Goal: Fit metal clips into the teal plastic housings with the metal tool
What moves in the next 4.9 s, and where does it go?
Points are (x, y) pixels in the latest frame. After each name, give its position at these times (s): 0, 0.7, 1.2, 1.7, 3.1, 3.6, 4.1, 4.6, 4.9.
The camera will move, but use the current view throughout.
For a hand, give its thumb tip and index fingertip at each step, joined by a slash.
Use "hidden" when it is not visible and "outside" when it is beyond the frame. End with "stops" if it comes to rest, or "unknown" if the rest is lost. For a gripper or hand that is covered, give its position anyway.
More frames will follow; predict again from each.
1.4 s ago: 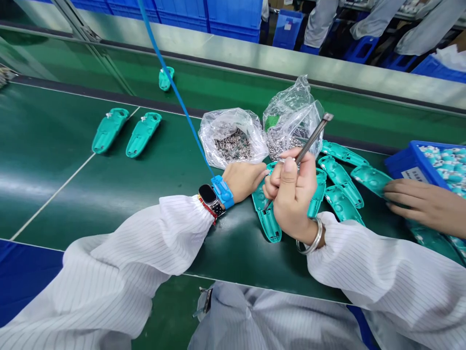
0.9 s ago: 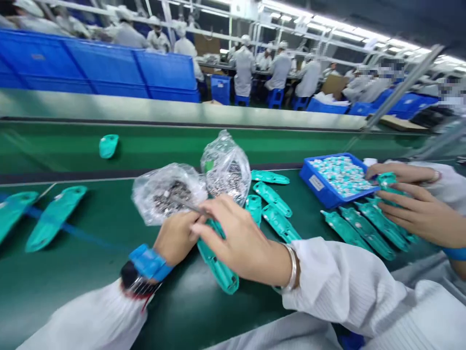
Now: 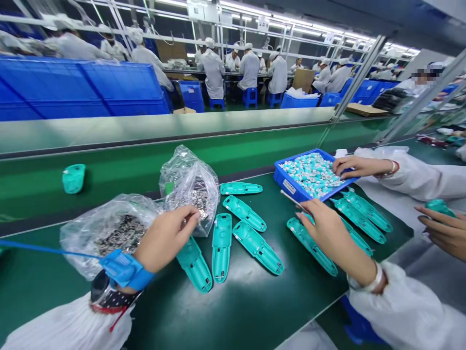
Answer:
metal tweezers tool: (297, 203) (191, 183) (112, 167) (111, 161) hidden outside (125, 242) (115, 237) (131, 235)
teal plastic housing: (241, 188) (207, 221) (124, 341) (128, 331) outside (157, 335) (151, 333) (150, 321) (155, 317)
teal plastic housing: (74, 178) (74, 178) (74, 178) (139, 178) hidden (23, 270) stops
left hand: (202, 214)/(199, 221) (164, 233)/(176, 231) (130, 285)/(153, 290) (142, 292)/(168, 287) (147, 287)/(155, 298) (172, 265)/(169, 279) (166, 262)/(165, 278) (164, 257)/(163, 274) (161, 255)/(167, 268)
right hand: (297, 211)/(295, 207) (223, 236)/(226, 223) (118, 178)/(131, 179) (104, 170)/(117, 172) unknown

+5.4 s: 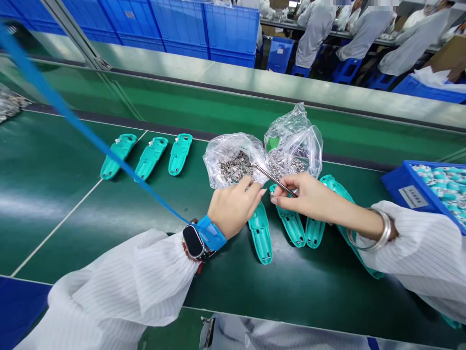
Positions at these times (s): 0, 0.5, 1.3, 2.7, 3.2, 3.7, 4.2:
metal tweezers tool: (275, 181) (268, 181) (270, 174) (259, 204) (253, 216) (248, 230) (266, 207)
left hand: (265, 192)/(260, 192) (274, 196)/(266, 208) (275, 191)/(266, 204) (265, 189)/(252, 184) (267, 195)/(250, 189) (267, 195)/(249, 191) (265, 196)/(253, 194)
right hand: (274, 201)/(277, 203) (263, 205)/(275, 196) (259, 207)/(268, 196) (261, 214)/(270, 221) (257, 224)/(265, 228) (263, 231)/(263, 234) (268, 215)/(271, 210)

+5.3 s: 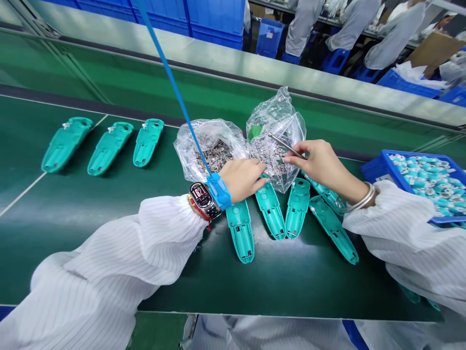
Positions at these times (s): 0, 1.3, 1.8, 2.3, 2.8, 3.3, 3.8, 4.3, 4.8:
metal tweezers tool: (288, 148) (295, 165) (292, 143) (295, 142) (266, 160) (248, 198) (244, 209) (254, 201) (283, 167)
left hand: (268, 179)/(258, 176) (283, 177)/(278, 178) (265, 167)/(265, 179) (261, 167)/(261, 179) (264, 181)/(257, 184) (243, 180)/(236, 181) (249, 190)/(238, 184) stops
right hand: (284, 161)/(288, 162) (274, 177)/(281, 175) (281, 160)/(283, 160) (291, 158)/(290, 155) (256, 181)/(261, 180) (246, 207)/(258, 210) (244, 219)/(256, 221) (254, 194)/(264, 207) (287, 155)/(275, 180)

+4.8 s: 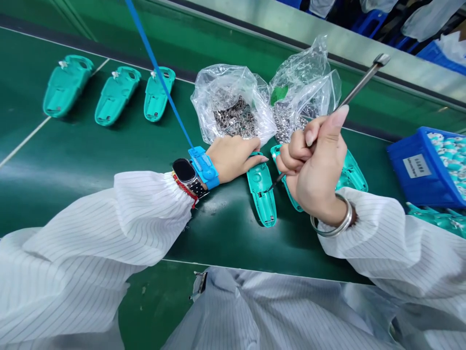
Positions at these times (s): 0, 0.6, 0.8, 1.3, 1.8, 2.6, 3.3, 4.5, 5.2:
metal tweezers tool: (326, 123) (327, 128) (330, 127) (329, 115) (333, 118) (337, 126) (337, 128) (325, 127) (307, 126)
right hand: (337, 105)/(309, 142) (337, 116)/(308, 155) (337, 119)/(309, 156) (341, 81)/(320, 122) (351, 72)/(323, 138) unknown

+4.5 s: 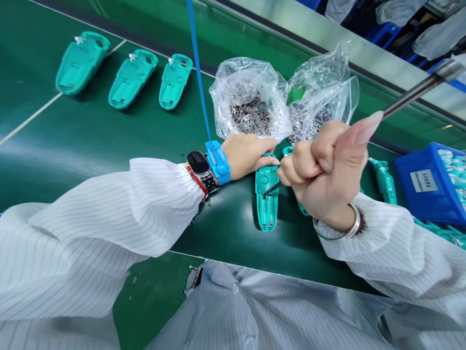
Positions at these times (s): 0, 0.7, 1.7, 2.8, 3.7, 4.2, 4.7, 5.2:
metal tweezers tool: (364, 126) (347, 123) (407, 241) outside outside outside (439, 264) (411, 260)
teal plastic housing: (267, 193) (262, 193) (390, 246) (423, 230) stops
teal plastic housing: (384, 181) (384, 181) (384, 181) (335, 233) (333, 240) (383, 226) (364, 223) (362, 232)
left hand: (279, 161)/(268, 154) (274, 157)/(263, 156) (386, 158)/(374, 147) (357, 196)/(334, 193) (348, 192)/(329, 195) (405, 203)/(388, 198) (380, 200)/(365, 197) (374, 202)/(362, 200)
right hand: (367, 113)/(326, 167) (364, 101)/(318, 163) (403, 240)/(392, 237) outside unknown

